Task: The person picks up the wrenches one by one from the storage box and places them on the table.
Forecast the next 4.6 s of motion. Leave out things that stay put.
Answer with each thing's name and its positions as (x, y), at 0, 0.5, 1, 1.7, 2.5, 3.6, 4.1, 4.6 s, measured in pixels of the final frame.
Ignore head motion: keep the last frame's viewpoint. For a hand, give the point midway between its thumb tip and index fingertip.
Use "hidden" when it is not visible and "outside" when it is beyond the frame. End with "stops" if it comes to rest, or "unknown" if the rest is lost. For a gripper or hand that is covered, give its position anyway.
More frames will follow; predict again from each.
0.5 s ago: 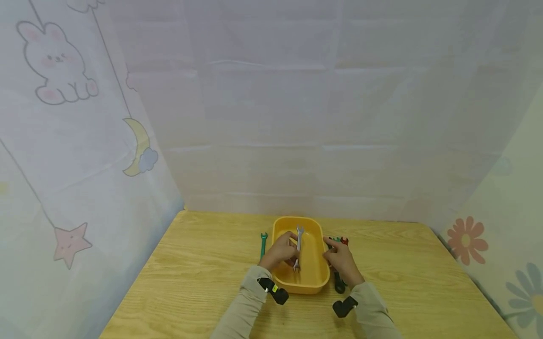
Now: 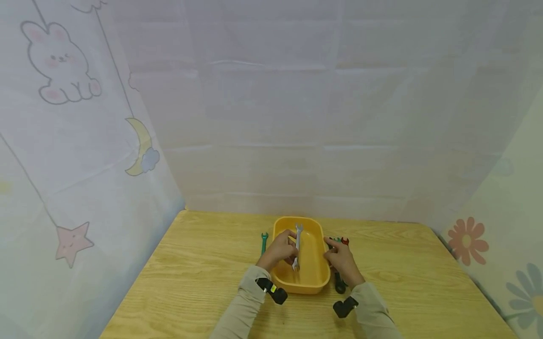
silver open-ended wrench: (298, 248) (293, 245) (290, 244) (283, 240) (276, 239) (268, 239) (264, 242) (260, 245)
left hand: (304, 247) (300, 244) (297, 243) (290, 239) (282, 238) (274, 238) (270, 241) (267, 244)

